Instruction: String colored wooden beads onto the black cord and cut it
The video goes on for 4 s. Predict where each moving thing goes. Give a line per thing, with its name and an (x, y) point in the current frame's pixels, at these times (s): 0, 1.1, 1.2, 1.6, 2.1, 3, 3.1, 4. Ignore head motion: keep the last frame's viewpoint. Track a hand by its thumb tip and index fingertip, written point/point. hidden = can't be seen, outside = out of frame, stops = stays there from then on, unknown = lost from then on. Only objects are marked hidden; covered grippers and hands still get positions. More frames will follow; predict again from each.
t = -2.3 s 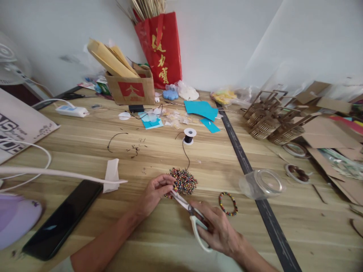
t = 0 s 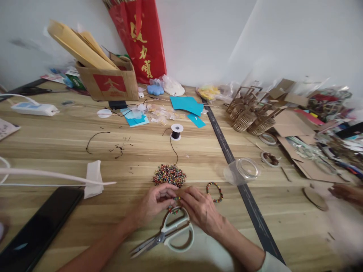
multicolored wooden bead bracelet: (176, 206) (216, 194) (215, 195) (213, 194) (211, 192) (211, 192) (211, 192) hidden
left hand: (178, 202)/(178, 192) (174, 197)/(174, 194) (174, 197)/(174, 194) (166, 186)/(166, 187) (152, 173)/(152, 175) (157, 179)/(159, 180) (159, 181)/(162, 182) (163, 185)/(166, 187)
right hand: (181, 201)/(176, 198) (222, 192)/(224, 195) (222, 192)/(222, 194) (220, 192)/(220, 195) (176, 188)/(176, 189) (178, 190)/(175, 193) (179, 192)/(175, 194) (139, 158)/(136, 159)

